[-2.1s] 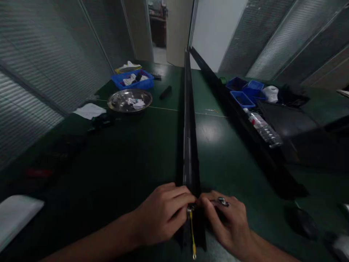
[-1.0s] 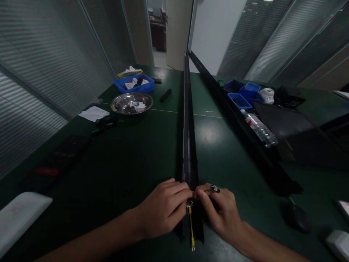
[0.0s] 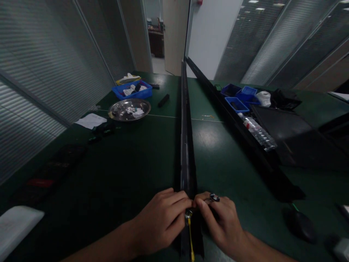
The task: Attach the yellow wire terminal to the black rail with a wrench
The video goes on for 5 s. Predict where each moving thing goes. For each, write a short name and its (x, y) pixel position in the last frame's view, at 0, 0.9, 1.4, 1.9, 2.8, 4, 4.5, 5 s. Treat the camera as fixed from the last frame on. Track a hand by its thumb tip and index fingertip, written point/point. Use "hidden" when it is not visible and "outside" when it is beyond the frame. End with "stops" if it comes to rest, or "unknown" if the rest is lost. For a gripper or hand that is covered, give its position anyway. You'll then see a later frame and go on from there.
small silver wrench: (207, 201) (203, 204) (213, 208) (209, 209) (213, 207) (213, 209) (214, 213) (214, 221)
left hand: (186, 213)/(192, 219) (186, 211)/(188, 222) (186, 213)/(198, 214) (187, 214)/(195, 217) (187, 213)/(196, 214) stops
right hand: (200, 203)/(194, 209) (196, 209)/(191, 217) (205, 206)/(199, 211) (200, 212)/(196, 216) (205, 207)/(199, 214) (206, 208)/(199, 214) (205, 209)/(198, 214) (204, 215)/(198, 218)

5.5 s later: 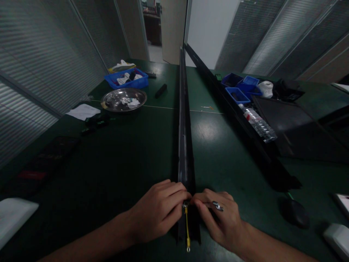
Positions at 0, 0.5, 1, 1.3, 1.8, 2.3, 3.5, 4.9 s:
small silver wrench: (208, 205) (206, 201) (207, 200) (206, 200) (206, 200) (210, 200) (209, 208) (206, 218)
yellow wire with ring terminals: (187, 227) (187, 227) (185, 227) (185, 227) (185, 227) (184, 227) (185, 228) (188, 234)
left hand: (183, 204)/(193, 206) (181, 198)/(188, 202) (181, 198)/(188, 203) (181, 198)/(187, 203) (181, 198)/(187, 204) (181, 200)/(191, 202) (181, 200)/(193, 200) (194, 208)/(204, 205)
right hand: (199, 205)/(193, 207) (198, 202)/(193, 205) (199, 202)/(193, 204) (199, 202)/(192, 204) (198, 201)/(191, 204) (207, 198)/(201, 205) (195, 211)/(198, 211) (213, 231)/(200, 215)

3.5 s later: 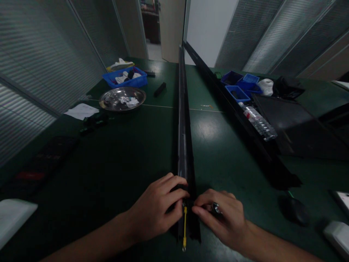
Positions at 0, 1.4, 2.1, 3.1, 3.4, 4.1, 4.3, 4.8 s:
small silver wrench: (209, 207) (206, 217) (201, 215) (200, 215) (200, 218) (205, 226) (205, 225) (204, 222)
yellow wire with ring terminals: (185, 227) (188, 233) (187, 228) stops
left hand: (181, 199)/(193, 199) (194, 207)/(204, 204) (190, 209)/(197, 206) (188, 207)/(197, 206) (189, 209)/(198, 207) (190, 211)/(198, 209) (189, 214)/(198, 210) (190, 216)/(198, 211)
right hand: (195, 210)/(198, 211) (213, 231)/(200, 214) (216, 237)/(203, 215) (215, 234)/(198, 220) (211, 238)/(197, 222) (209, 227)/(193, 224) (211, 230)/(194, 225) (209, 228)/(194, 221)

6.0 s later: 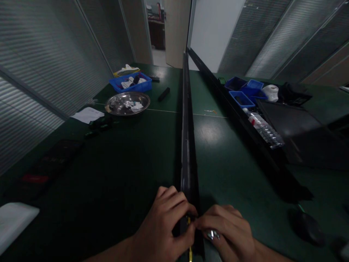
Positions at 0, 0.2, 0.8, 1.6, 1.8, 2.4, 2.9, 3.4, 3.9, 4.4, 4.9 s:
small silver wrench: (209, 232) (209, 232) (209, 228) (207, 222) (208, 224) (207, 225) (206, 221) (207, 219) stops
left hand: (192, 222)/(198, 219) (192, 223)/(199, 221) (192, 220)/(197, 221) (188, 219)/(193, 222) (187, 219)/(192, 222) (188, 222)/(194, 223) (189, 219)/(193, 223) (191, 218)/(194, 223) (192, 220)/(194, 225) (192, 221)/(195, 224) (193, 220)/(197, 222)
right hand: (211, 232)/(197, 228) (210, 233)/(196, 228) (203, 228)/(194, 224) (200, 225)/(192, 220) (201, 225)/(192, 220) (202, 225)/(194, 226) (198, 226)/(192, 221) (197, 222)/(189, 218) (198, 225)/(188, 215) stops

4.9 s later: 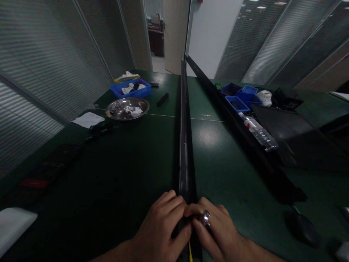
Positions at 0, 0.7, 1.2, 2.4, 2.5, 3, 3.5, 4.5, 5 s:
small silver wrench: (204, 218) (202, 217) (201, 216) (207, 222) (209, 223) (214, 220) (215, 224) (210, 226) (207, 223)
left hand: (190, 222)/(194, 224) (189, 220)/(191, 227) (191, 220)/(191, 230) (191, 227)/(191, 233) (191, 227)/(190, 232) (188, 221)/(196, 221) (188, 219)/(196, 219) (188, 219)/(194, 227) (188, 221)/(194, 229)
right hand: (196, 225)/(185, 217) (197, 224)/(185, 218) (197, 223)/(185, 221) (196, 226)/(191, 233) (199, 225)/(192, 233) (205, 219)/(198, 227) (204, 220)/(197, 227) (199, 223)/(188, 220) (197, 226)/(188, 223)

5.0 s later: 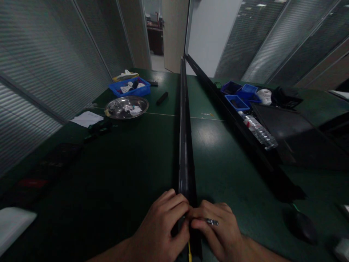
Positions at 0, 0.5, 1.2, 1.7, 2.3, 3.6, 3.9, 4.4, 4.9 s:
small silver wrench: (207, 221) (207, 222) (210, 229) (208, 226) (207, 234) (207, 232) (207, 229) (212, 220) (214, 221)
right hand: (197, 224)/(188, 222) (198, 227)/(190, 225) (196, 228)/(190, 225) (196, 226)/(189, 224) (198, 234)/(191, 233) (196, 229)/(190, 228) (199, 229)/(192, 231) (202, 218)/(194, 222) (202, 215)/(196, 219)

